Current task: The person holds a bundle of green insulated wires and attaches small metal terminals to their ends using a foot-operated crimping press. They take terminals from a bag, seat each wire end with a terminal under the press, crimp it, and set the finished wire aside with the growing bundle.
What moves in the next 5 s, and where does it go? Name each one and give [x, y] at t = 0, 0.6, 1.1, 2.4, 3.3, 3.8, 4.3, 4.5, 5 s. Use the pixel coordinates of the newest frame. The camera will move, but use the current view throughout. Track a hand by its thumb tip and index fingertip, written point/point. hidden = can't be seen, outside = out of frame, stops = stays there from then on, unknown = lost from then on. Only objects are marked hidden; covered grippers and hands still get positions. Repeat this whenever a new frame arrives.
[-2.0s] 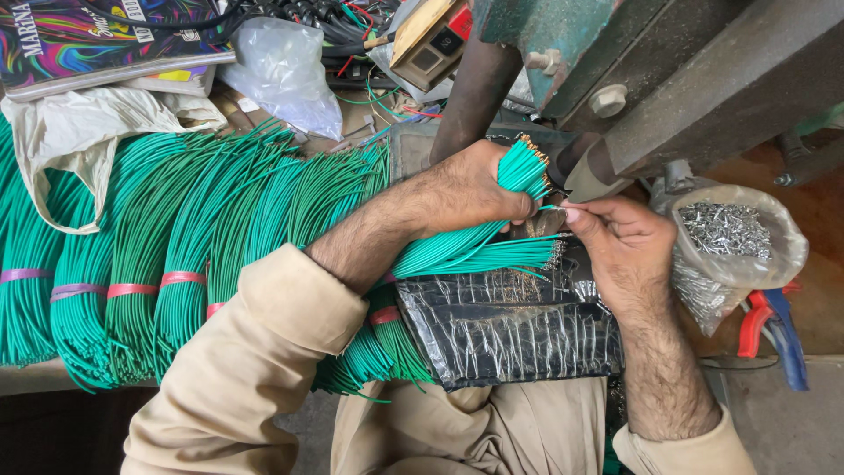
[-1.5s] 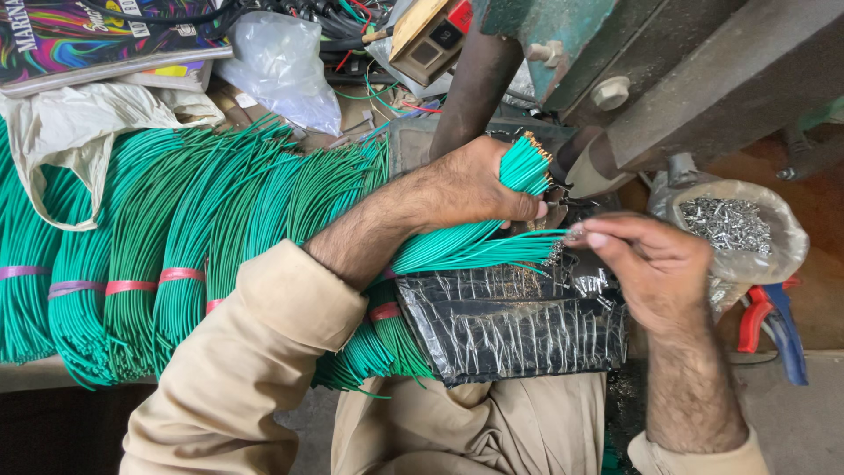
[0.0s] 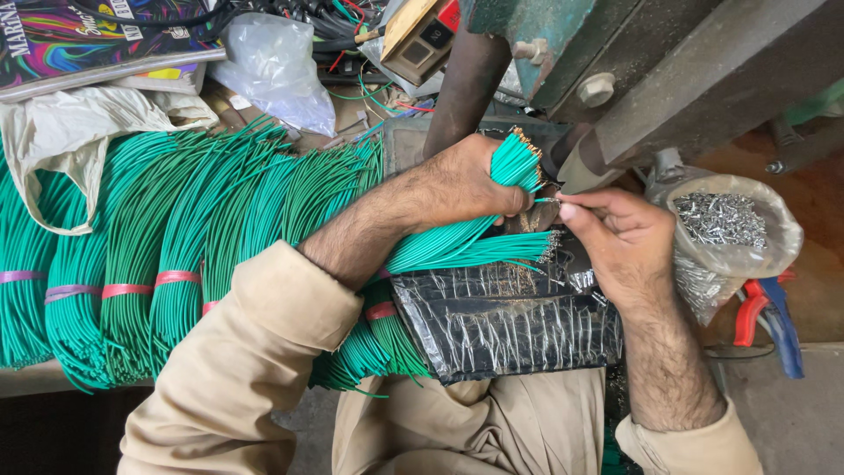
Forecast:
right hand: [569, 210]/[568, 197] [610, 252]/[610, 242] [607, 222]/[604, 213] [586, 228]/[582, 215] [578, 207]/[576, 193] [565, 207]/[566, 198] [571, 199]/[573, 194] [574, 206]/[575, 198] [563, 207]/[568, 203]

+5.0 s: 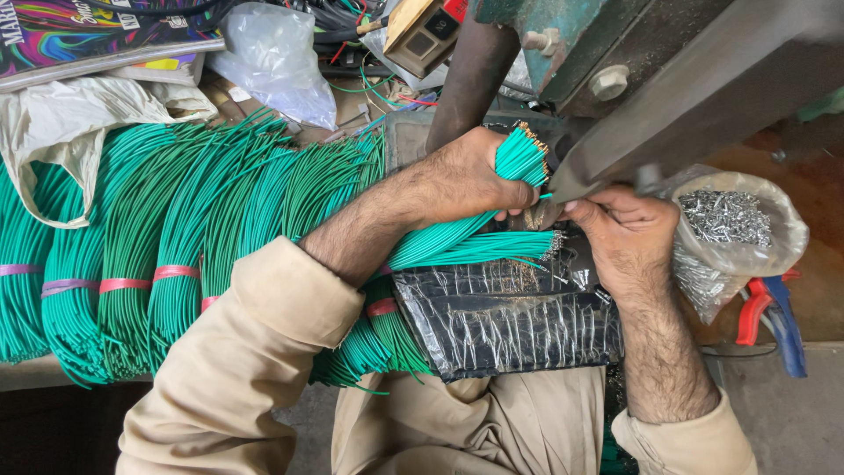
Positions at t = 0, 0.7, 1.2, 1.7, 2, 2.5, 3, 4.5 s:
right hand: [566, 204]/[572, 199] [602, 282]/[599, 267] [578, 204]/[580, 195] [567, 203]/[571, 199] [598, 236]/[593, 221] [600, 232]/[598, 218] [572, 201]/[573, 192] [572, 202]/[572, 193]

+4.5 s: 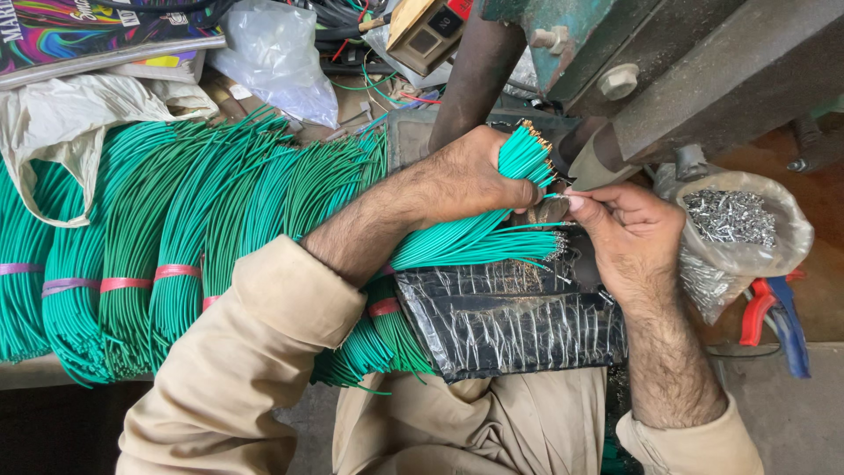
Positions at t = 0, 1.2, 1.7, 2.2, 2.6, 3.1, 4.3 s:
right hand: [575, 200]/[575, 191] [602, 204]/[601, 195] [576, 203]/[572, 200] [622, 283]/[616, 267] [609, 255]/[606, 234] [580, 196]/[580, 191] [606, 215]/[600, 201]

